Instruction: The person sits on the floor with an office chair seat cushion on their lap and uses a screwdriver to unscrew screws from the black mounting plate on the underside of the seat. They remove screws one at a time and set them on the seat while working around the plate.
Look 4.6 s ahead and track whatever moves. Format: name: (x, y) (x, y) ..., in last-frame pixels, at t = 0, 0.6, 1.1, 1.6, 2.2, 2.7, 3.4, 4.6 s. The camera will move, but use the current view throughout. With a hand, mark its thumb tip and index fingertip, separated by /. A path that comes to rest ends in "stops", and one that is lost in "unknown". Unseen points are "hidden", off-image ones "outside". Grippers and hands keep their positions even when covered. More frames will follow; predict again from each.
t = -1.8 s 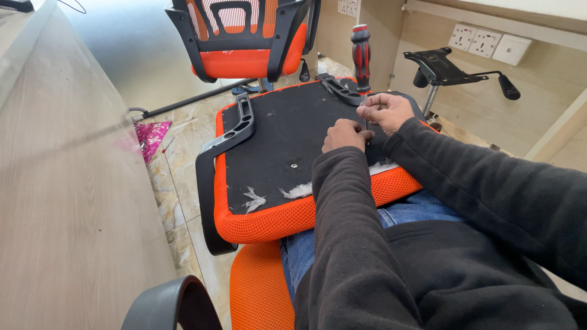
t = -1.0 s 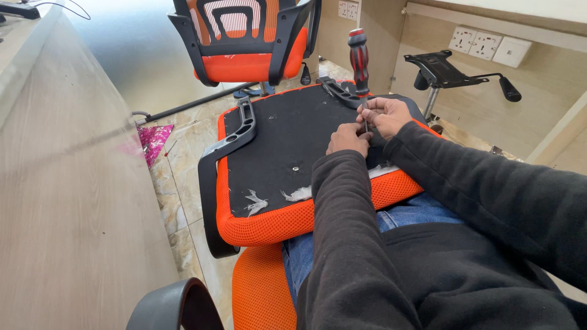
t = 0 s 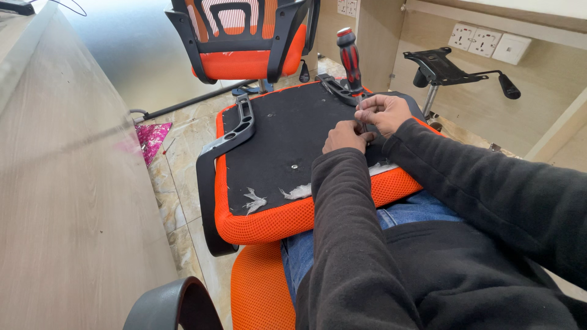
red and black screwdriver: (354, 80) (365, 76) (373, 75) (315, 136) (308, 149) (305, 150) (302, 145) (302, 145)
small metal screw: hidden hidden hidden (364, 135) hidden hidden (347, 127) (327, 113)
left hand: (373, 135)/(362, 132) (374, 136)/(363, 129) (375, 140)/(366, 138) (357, 137)/(350, 122) (344, 144)/(334, 135) (342, 142)/(334, 135) (352, 138)/(336, 128) (329, 112)/(332, 122)
right hand: (360, 115)/(360, 108) (364, 110)/(364, 106) (372, 102)/(368, 105) (363, 133)/(357, 129) (358, 143)/(362, 137) (365, 143)/(361, 140) (352, 130)/(345, 122) (344, 140)/(337, 128)

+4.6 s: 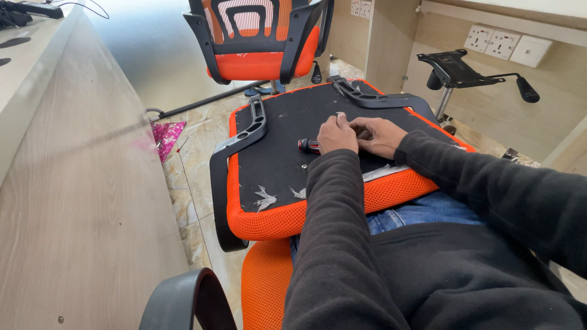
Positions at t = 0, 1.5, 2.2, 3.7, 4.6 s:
red and black screwdriver: (314, 146) (314, 146) (314, 146) (331, 148) (329, 149)
small metal screw: (338, 115) hidden (344, 114) (381, 128) (377, 133)
left hand: (341, 113)/(343, 123) (335, 115)/(350, 122) (348, 114)/(342, 111) (354, 142)/(343, 139) (352, 142)/(341, 141)
right hand: (355, 141)/(348, 129) (349, 124)/(347, 127) (349, 135)/(350, 131) (376, 132)/(373, 130) (370, 144)/(375, 136)

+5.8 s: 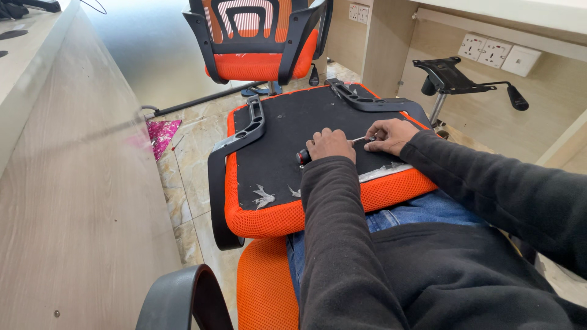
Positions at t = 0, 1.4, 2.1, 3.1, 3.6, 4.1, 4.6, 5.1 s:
red and black screwdriver: (328, 149) (328, 149) (330, 148) (330, 147) (329, 148) (330, 148) (314, 150) (342, 110)
left hand: (352, 143)/(339, 141) (352, 142)/(339, 141) (351, 142)/(339, 140) (351, 145)/(343, 143) (351, 142)/(343, 143) (352, 146)/(343, 142) (348, 146)/(346, 138) (362, 130)/(358, 126)
right hand: (368, 148)/(370, 140) (368, 141)/(379, 139) (369, 141)/(368, 134) (366, 141)/(378, 137) (365, 141)/(371, 134) (368, 141)/(373, 135) (360, 142)/(354, 137) (365, 124)/(364, 128)

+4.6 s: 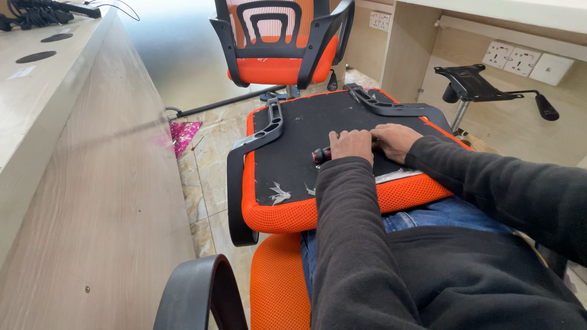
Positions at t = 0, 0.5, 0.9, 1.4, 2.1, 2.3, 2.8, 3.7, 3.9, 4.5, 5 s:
red and black screwdriver: (330, 153) (360, 115) (400, 85) (398, 82) (399, 81) (401, 81) (396, 85) (394, 85) (399, 85) stops
left hand: (365, 150)/(363, 142) (379, 134)/(376, 131) (396, 134)/(384, 132) (393, 136)/(381, 135) (397, 139)/(384, 139) (400, 139)/(386, 139) (395, 135)/(385, 134) (394, 135)/(392, 129) stops
right hand: (377, 146)/(371, 142) (382, 129)/(381, 133) (396, 114)/(394, 110) (392, 112)/(391, 109) (392, 113)/(390, 110) (392, 114)/(391, 112) (393, 112)/(385, 114) (391, 113)/(386, 112) (391, 114)/(393, 113) (393, 110)/(386, 110) (390, 114)/(391, 115)

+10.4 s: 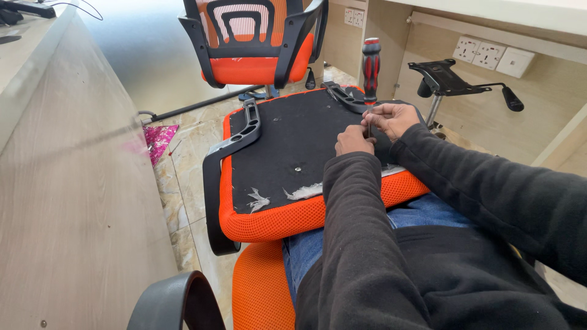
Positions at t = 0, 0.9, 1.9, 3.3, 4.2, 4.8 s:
red and black screwdriver: (371, 87) (369, 89) (371, 90) (366, 94) (340, 96) (307, 107)
left hand: (373, 141)/(368, 131) (373, 143)/(367, 133) (371, 141)/(369, 133) (370, 142)/(363, 139) (293, 139)/(291, 145) (281, 147)/(288, 150)
right hand: (368, 117)/(367, 115) (365, 119)/(365, 118) (366, 119)/(365, 118) (372, 102)/(360, 100) (332, 113)/(331, 114) (304, 127)/(301, 120)

